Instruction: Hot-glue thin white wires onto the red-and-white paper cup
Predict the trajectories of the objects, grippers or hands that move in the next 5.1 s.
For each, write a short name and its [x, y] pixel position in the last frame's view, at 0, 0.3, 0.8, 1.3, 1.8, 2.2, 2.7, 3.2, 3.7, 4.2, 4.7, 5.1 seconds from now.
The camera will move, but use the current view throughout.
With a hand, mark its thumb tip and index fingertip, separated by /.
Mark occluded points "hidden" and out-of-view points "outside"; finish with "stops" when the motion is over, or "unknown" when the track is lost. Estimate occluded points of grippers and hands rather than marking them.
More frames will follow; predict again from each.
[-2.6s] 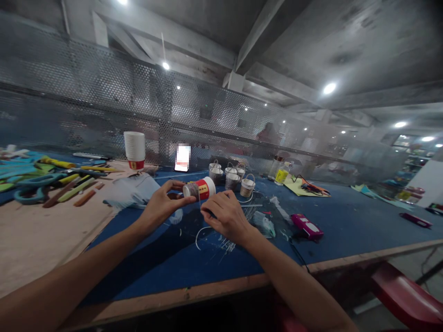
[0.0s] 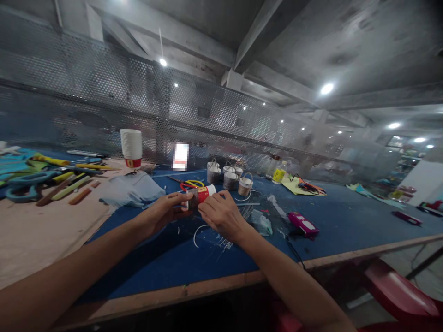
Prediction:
red-and-white paper cup: [200, 196] [200, 196] [200, 197] [199, 195] [199, 193] [203, 191] [201, 192] [202, 198] [201, 197] [201, 199] [207, 207] [200, 193]
right hand: [201, 209]/[200, 210] [200, 210]/[201, 210] [201, 210]/[202, 211] [202, 210]/[203, 212] [210, 195]/[213, 194] [213, 191]/[215, 197] [205, 199]/[212, 195] [211, 196]/[213, 196] [204, 206]/[204, 202] [208, 197]/[210, 199] [215, 192]/[216, 194] [228, 189]/[229, 191]

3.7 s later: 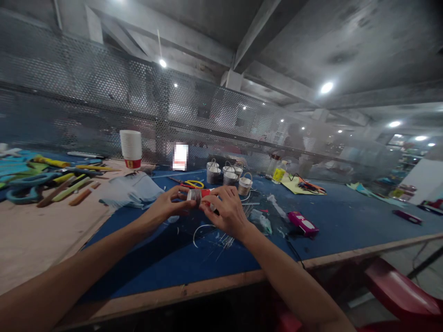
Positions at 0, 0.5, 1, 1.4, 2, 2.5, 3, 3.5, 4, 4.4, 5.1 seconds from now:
red-and-white paper cup: [200, 197] [201, 199] [206, 207] [200, 193] [193, 184] [195, 187] stops
blue hot glue gun: hidden hidden hidden [226, 210] [226, 201] [227, 180] [223, 193] stops
left hand: [198, 201]/[193, 194] [199, 204]/[193, 195] [201, 210]/[198, 196] [193, 196]/[189, 189] [187, 188]/[180, 183] [189, 190]/[183, 185] [193, 194]/[186, 186] stops
right hand: [203, 206]/[203, 202] [207, 198]/[209, 199] [214, 192]/[215, 194] [227, 189]/[228, 191] [229, 202]/[236, 210] [227, 190]/[226, 195] [216, 202]/[221, 213] [216, 203]/[217, 204] [216, 202]/[218, 202] stops

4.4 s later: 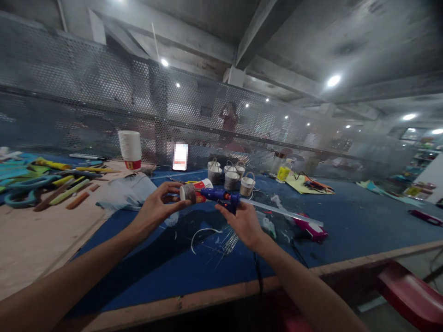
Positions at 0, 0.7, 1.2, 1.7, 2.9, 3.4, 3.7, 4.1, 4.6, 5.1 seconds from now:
left hand: [192, 200]/[184, 187] [191, 198]/[184, 187] [192, 197]/[183, 187] [191, 197]/[184, 187] [190, 195]/[183, 188] [191, 196]/[183, 189] [190, 194]/[183, 188] [189, 193]/[182, 188] stops

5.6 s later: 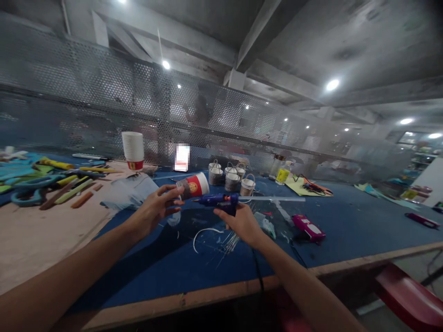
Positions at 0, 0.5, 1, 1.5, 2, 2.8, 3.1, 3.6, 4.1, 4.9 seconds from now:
red-and-white paper cup: [193, 186] [191, 183] [194, 184] [198, 191] [198, 192] [200, 193] [200, 193] [200, 196] [201, 196] [196, 190]
blue hot glue gun: [221, 201] [234, 197] [227, 208] [218, 207] hidden hidden hidden hidden hidden hidden
left hand: [187, 190]/[181, 189] [184, 189]/[178, 182] [187, 193]/[182, 184] [196, 200]/[187, 188] [196, 201]/[187, 188] [196, 201]/[189, 191] [196, 201]/[191, 193] [196, 201]/[191, 195] [195, 200]/[191, 197] [188, 188]/[190, 192]
right hand: [215, 209]/[220, 216] [228, 198]/[233, 211] [231, 204]/[239, 213] [211, 189]/[208, 185] [208, 197]/[207, 197] [205, 202]/[204, 203] [203, 203]/[203, 204] [203, 204]/[202, 204] [202, 207]/[204, 209] [199, 211]/[203, 213]

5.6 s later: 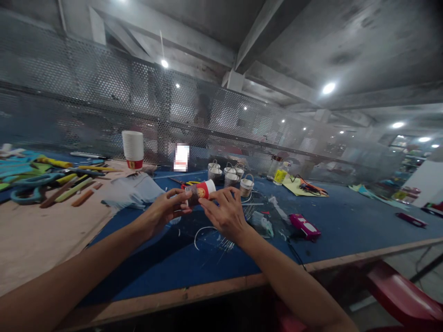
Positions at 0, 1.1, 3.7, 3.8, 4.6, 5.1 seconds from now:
red-and-white paper cup: [200, 192] [205, 205] [199, 214] [196, 216] [188, 206] [185, 208]
thin twine bundle: hidden hidden hidden [161, 190] [163, 192] [174, 192]
left hand: [194, 193]/[188, 196] [199, 205]/[196, 206] unknown
right hand: [205, 206]/[200, 201] [217, 192]/[215, 194] [209, 198]/[206, 199] [207, 200]/[204, 201] [194, 191]/[188, 192] [179, 189]/[182, 186]

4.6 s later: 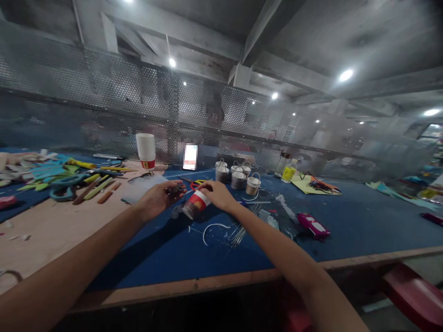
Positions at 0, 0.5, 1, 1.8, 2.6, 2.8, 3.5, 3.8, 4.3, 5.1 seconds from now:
thin twine bundle: [174, 191] [184, 191] [184, 192] [177, 193] [153, 177] [151, 176] [193, 169] [180, 181] [155, 185] [181, 162]
left hand: [178, 186]/[182, 182] [185, 185]/[193, 180] [188, 185]/[192, 183] [182, 187]/[181, 186] [159, 170]/[157, 169] [158, 170]/[157, 169] [196, 165]/[198, 161] [185, 176]/[182, 173] [164, 179]/[159, 176] [186, 156]/[188, 150]
right hand: [202, 190]/[197, 191] [188, 188]/[191, 186] [194, 185]/[195, 187] [220, 160]/[220, 161] [313, 143]/[315, 144] [328, 145]/[331, 149] [199, 167]/[206, 174] [247, 132]/[251, 139] [302, 131]/[302, 138] [182, 152]/[190, 165]

